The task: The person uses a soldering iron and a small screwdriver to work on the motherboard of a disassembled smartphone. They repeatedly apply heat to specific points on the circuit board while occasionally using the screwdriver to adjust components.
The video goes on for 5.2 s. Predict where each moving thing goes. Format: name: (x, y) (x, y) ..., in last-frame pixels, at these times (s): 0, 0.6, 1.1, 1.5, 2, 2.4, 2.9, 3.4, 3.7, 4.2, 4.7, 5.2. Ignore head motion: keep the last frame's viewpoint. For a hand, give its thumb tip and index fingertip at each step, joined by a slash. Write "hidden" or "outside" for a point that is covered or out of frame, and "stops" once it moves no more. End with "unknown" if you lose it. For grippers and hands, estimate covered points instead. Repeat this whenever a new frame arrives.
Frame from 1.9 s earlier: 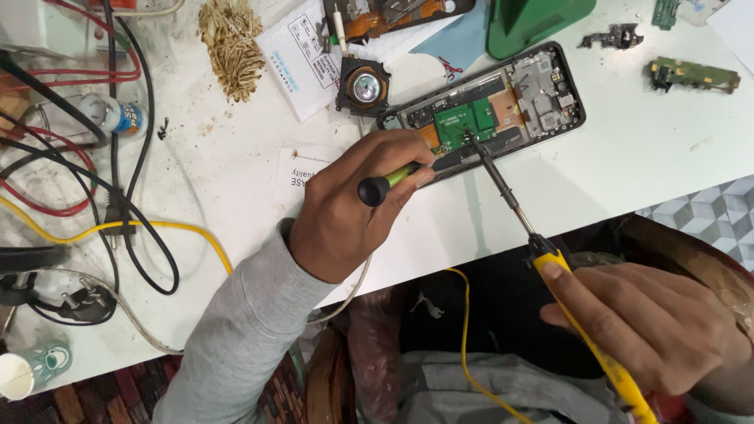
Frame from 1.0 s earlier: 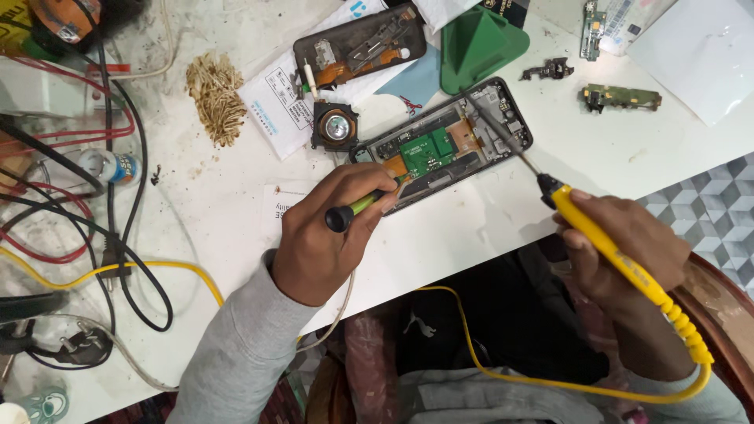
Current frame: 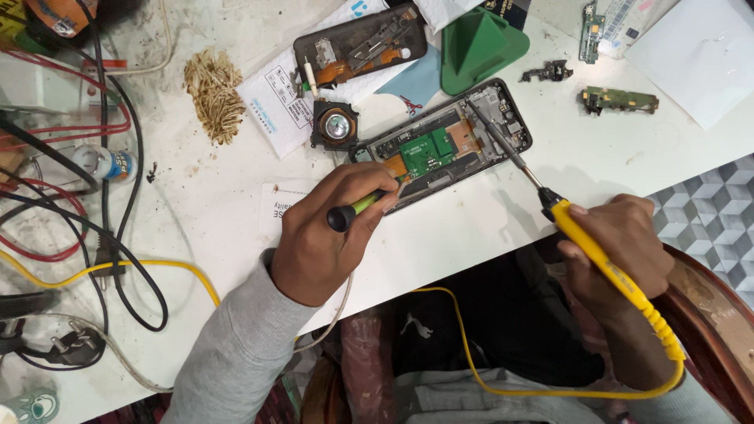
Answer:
yellow soldering iron: (564, 216) (565, 218) (596, 225) (607, 173) (561, 221) (533, 217) (533, 218) (529, 210) stops
right hand: (551, 232)/(570, 208) (558, 233)/(570, 232) (586, 286)/(589, 240) (618, 238)/(592, 197) (568, 283)/(587, 238) (536, 264)/(550, 203) (540, 269)/(556, 206) (539, 258)/(562, 221) (537, 261)/(557, 217) (545, 262)/(569, 208) (651, 306)/(671, 261) (667, 318)/(690, 276)

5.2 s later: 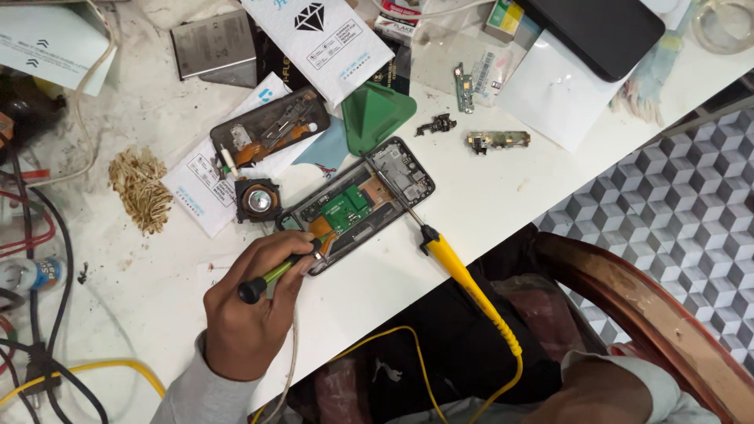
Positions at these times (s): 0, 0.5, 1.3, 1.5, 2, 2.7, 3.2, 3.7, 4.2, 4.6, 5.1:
yellow soldering iron: (439, 250) (439, 250) (433, 251) (429, 254) (481, 245) (575, 203) (556, 169) (541, 143) (527, 205) stops
left hand: (306, 262)/(302, 241) (306, 262)/(302, 243) (303, 259)/(294, 242) (304, 261)/(293, 244) (311, 271)/(301, 257) (306, 267)/(293, 253) (303, 265)/(298, 250) (305, 260)/(300, 240) (314, 269)/(302, 250) stops
right hand: (577, 322)/(580, 282) (569, 333)/(567, 301) (468, 302)/(450, 281) (449, 294)/(437, 269) (502, 276)/(497, 251) (621, 236)/(581, 209) (657, 181)/(610, 175) (611, 175)/(574, 175) (578, 210)/(571, 213) (564, 214)/(555, 207) (572, 205)/(556, 201)

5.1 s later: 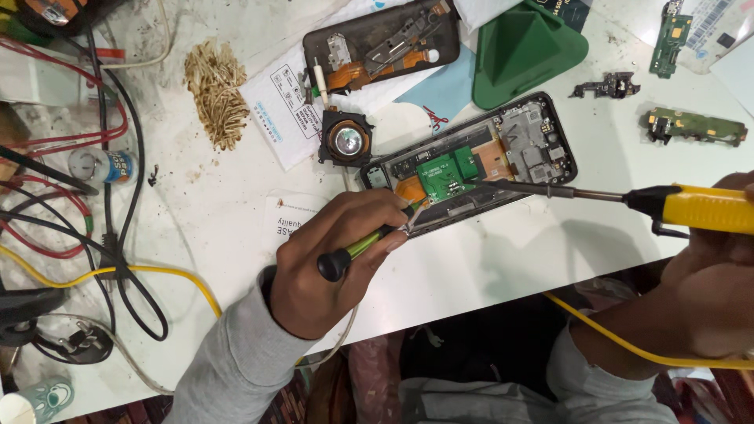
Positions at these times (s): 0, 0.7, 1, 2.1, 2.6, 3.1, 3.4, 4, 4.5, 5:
yellow soldering iron: (683, 206) (644, 194) (660, 187) (679, 193) (663, 191) (657, 189) (657, 190) (665, 192) stops
right hand: outside/(736, 205) outside/(749, 181) outside/(739, 178) outside/(731, 183) outside/(726, 185) outside/(724, 187) (752, 213)/(721, 189) (751, 215)/(717, 192) stops

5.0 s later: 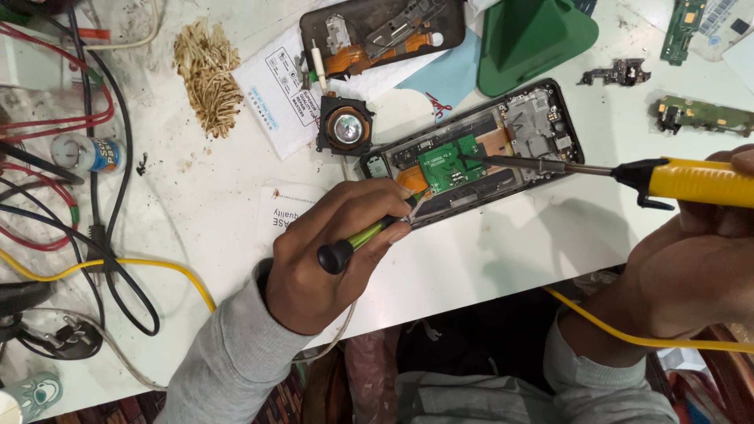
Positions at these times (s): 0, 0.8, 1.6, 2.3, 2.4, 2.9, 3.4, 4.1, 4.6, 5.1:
yellow soldering iron: (672, 179) (672, 193) (662, 191) (678, 174) (672, 179) (669, 194) (667, 188) (668, 189) (661, 180) (655, 179)
right hand: outside/(724, 187) outside/(721, 194) outside/(715, 195) outside/(719, 185) outside/(712, 189) (735, 209)/(708, 196) outside/(713, 197) outside/(717, 185) (752, 198)/(717, 177) (746, 195)/(717, 170)

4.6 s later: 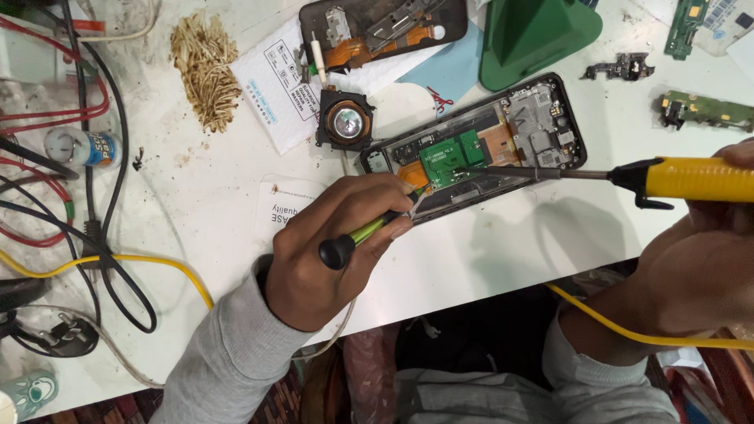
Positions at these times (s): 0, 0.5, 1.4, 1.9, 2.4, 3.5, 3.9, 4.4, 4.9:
yellow soldering iron: (668, 178) (661, 176) (669, 172) (694, 165) (664, 166) (663, 168) (662, 170) (726, 170) (677, 95)
right hand: outside/(726, 175) outside/(726, 168) outside/(719, 172) (727, 187)/(729, 178) outside/(712, 172) outside/(719, 170) outside/(723, 165) outside/(740, 188) (715, 164)/(667, 142)

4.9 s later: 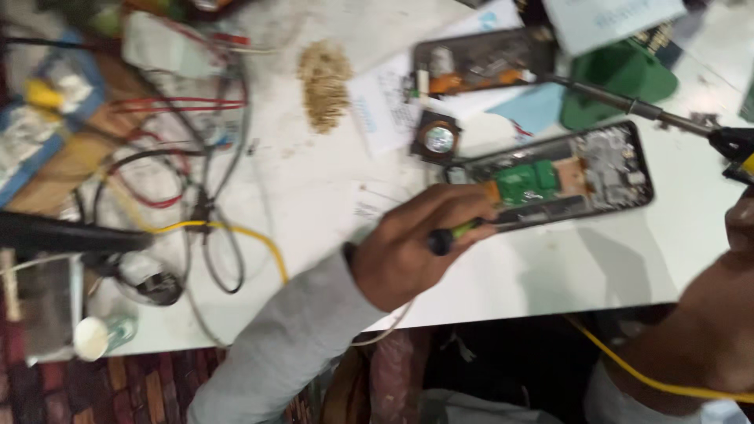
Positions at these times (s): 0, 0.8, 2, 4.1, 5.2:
yellow soldering iron: (742, 155) (382, 92) (375, 105) outside outside
small green and black screwdriver: (462, 230) (472, 224) (480, 220) (463, 221) (457, 235)
left hand: (496, 241)/(490, 210) (487, 234)/(484, 216) (496, 227)/(494, 206) (494, 220)/(497, 193) (493, 232)/(490, 205)
right hand: outside/(731, 195) (411, 83)/(390, 64) (404, 111)/(380, 89) outside outside/(725, 169)

